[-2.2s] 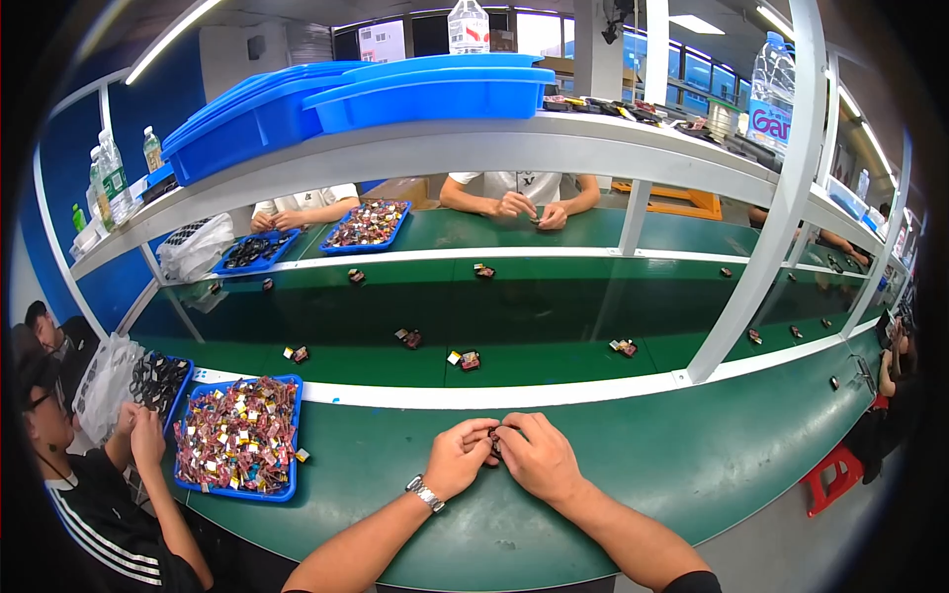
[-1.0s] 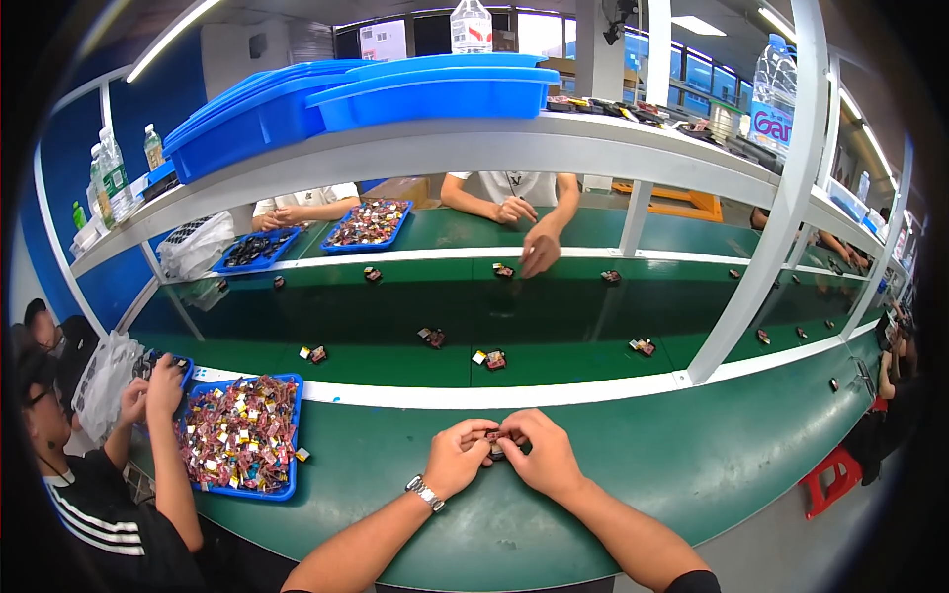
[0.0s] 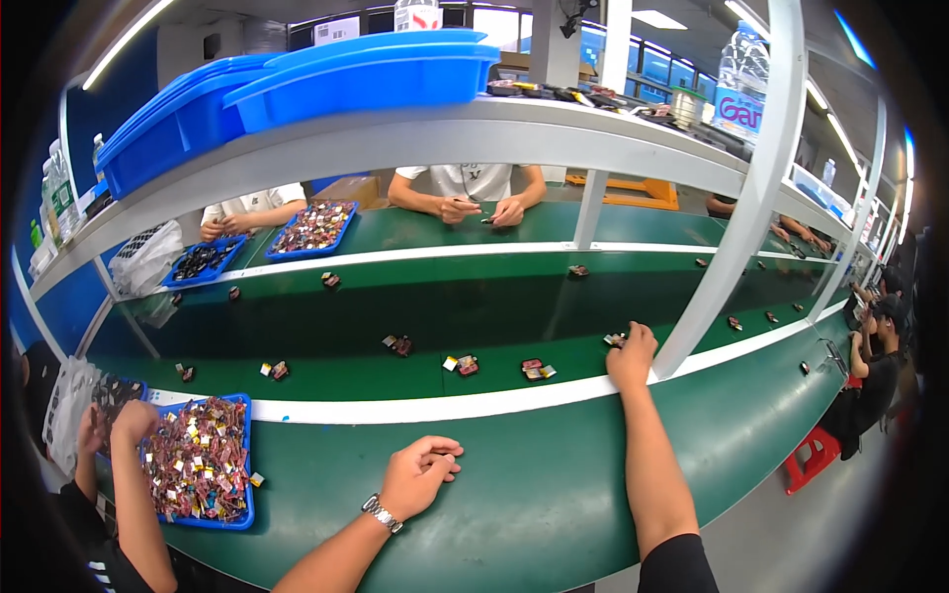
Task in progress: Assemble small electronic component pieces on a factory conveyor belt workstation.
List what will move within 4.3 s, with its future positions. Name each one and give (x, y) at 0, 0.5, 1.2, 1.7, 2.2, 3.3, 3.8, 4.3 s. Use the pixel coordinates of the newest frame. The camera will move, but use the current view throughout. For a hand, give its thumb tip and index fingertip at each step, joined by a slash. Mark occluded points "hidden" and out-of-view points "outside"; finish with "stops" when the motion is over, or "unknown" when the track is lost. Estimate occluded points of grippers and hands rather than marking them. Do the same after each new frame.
small black casing with circuit board and battery: (615, 341) (549, 365) (427, 484) (459, 485) (567, 509) hidden hidden (574, 525)
left hand: (449, 458)/(455, 447) (439, 443)/(450, 438) (452, 453)/(462, 435) (455, 452)/(462, 436) (420, 458)/(426, 438) (401, 461)/(406, 441) (402, 459)/(402, 453) (419, 477)/(422, 458)
right hand: (622, 345)/(631, 324) (561, 375)/(571, 337) (468, 458)/(464, 436) (479, 465)/(466, 451) (434, 473)/(435, 467) (418, 469)/(422, 465) (416, 465)/(423, 462) (430, 489)/(428, 476)

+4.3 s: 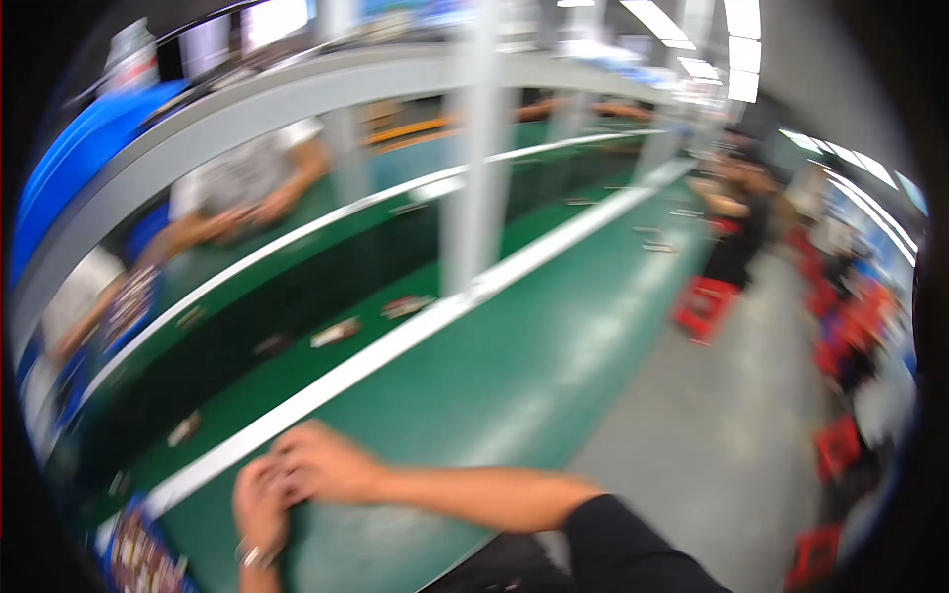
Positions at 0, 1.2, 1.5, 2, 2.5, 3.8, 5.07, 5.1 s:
small black casing with circuit board and battery: (282, 477) (262, 479) (254, 472) (256, 478) (255, 496) (265, 497) (272, 503) (272, 504)
left hand: (284, 477)/(279, 459) (250, 489)/(250, 473) (243, 488)/(244, 470) (243, 493)/(243, 475) (256, 501)/(256, 489) (264, 492)/(267, 475) (280, 497)/(274, 481) (279, 497)/(273, 481)
right hand: (296, 484)/(287, 473) (274, 499)/(269, 496) (266, 503)/(261, 497) (263, 511)/(255, 503) (273, 508)/(261, 499) (282, 489)/(267, 481) stops

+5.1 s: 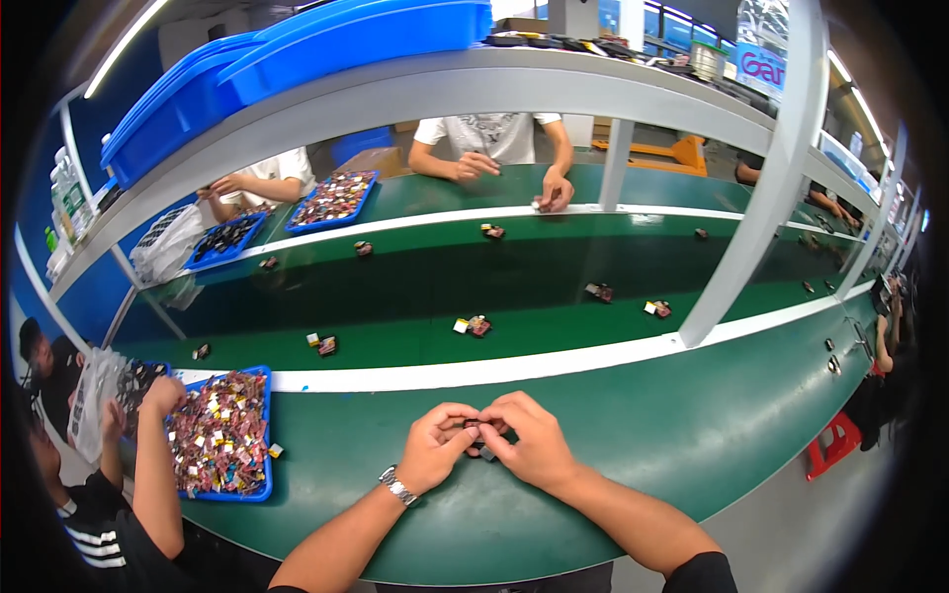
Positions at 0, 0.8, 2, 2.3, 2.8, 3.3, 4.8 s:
small black casing with circuit board and battery: (477, 436) (396, 340) (431, 333) stops
small black casing with circuit board and battery: (599, 292) (599, 292) (573, 316) (494, 424) (445, 495) stops
small black casing with circuit board and battery: (476, 326) (476, 326) (476, 326) (476, 326) (476, 326) (449, 431) hidden
left hand: (474, 431)/(476, 414) (391, 335)/(390, 324) (544, 423)/(552, 400) (456, 492)/(467, 472) (425, 464)/(429, 450) (396, 383)/(419, 392) (414, 403)/(422, 384)
right hand: (485, 428)/(485, 416) (650, 309)/(660, 292) (576, 336)/(578, 312) (503, 441)/(496, 407) (520, 336)/(536, 303) (455, 424)/(436, 363) (413, 411)/(418, 404)

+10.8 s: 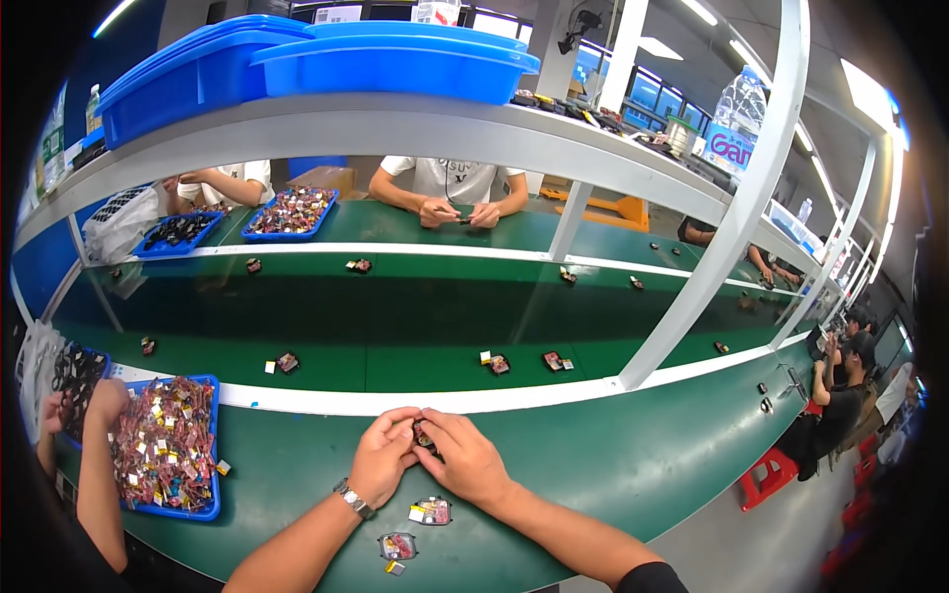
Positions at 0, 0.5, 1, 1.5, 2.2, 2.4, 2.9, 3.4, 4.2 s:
small black casing with circuit board and battery: (555, 360) (555, 360) (571, 352) (567, 355) (590, 364) stops
small black casing with circuit board and battery: (424, 436) (590, 342) (610, 345) stops
small black casing with circuit board and battery: (498, 363) (498, 363) (498, 363) (498, 363) (559, 364) (574, 375) (421, 466) (410, 450) (413, 444)
left hand: (409, 433)/(414, 410) (422, 433)/(432, 416) (415, 440)/(424, 427) (410, 443)/(421, 429) (390, 437)/(397, 422) (393, 431)/(401, 419) (378, 426)/(397, 421) (413, 435)/(425, 425) (424, 450)/(433, 426)
right hand: (422, 448)/(425, 423) (580, 344)/(592, 332) (560, 366)/(573, 342) (557, 368)/(570, 348) (507, 365)/(522, 354) (505, 369)/(520, 346) (411, 463)/(400, 432) (434, 448)/(429, 432) (439, 450)/(437, 443)

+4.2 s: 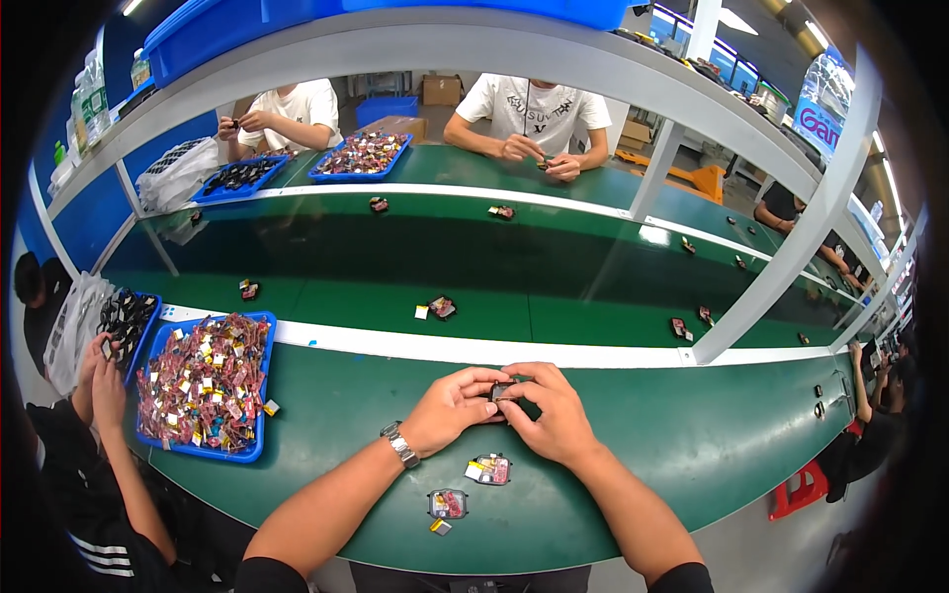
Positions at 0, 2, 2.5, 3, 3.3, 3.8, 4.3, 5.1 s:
small black casing with circuit board and battery: (500, 396) hidden hidden (475, 396) (478, 396) (484, 397) (485, 399) (505, 368)
right hand: (509, 405)/(508, 397) (456, 393)/(453, 384) (445, 397)/(440, 390) (487, 413)/(488, 401) (487, 411)/(486, 399) (499, 404)/(499, 394) (496, 403)/(499, 395) (511, 377)/(520, 353)

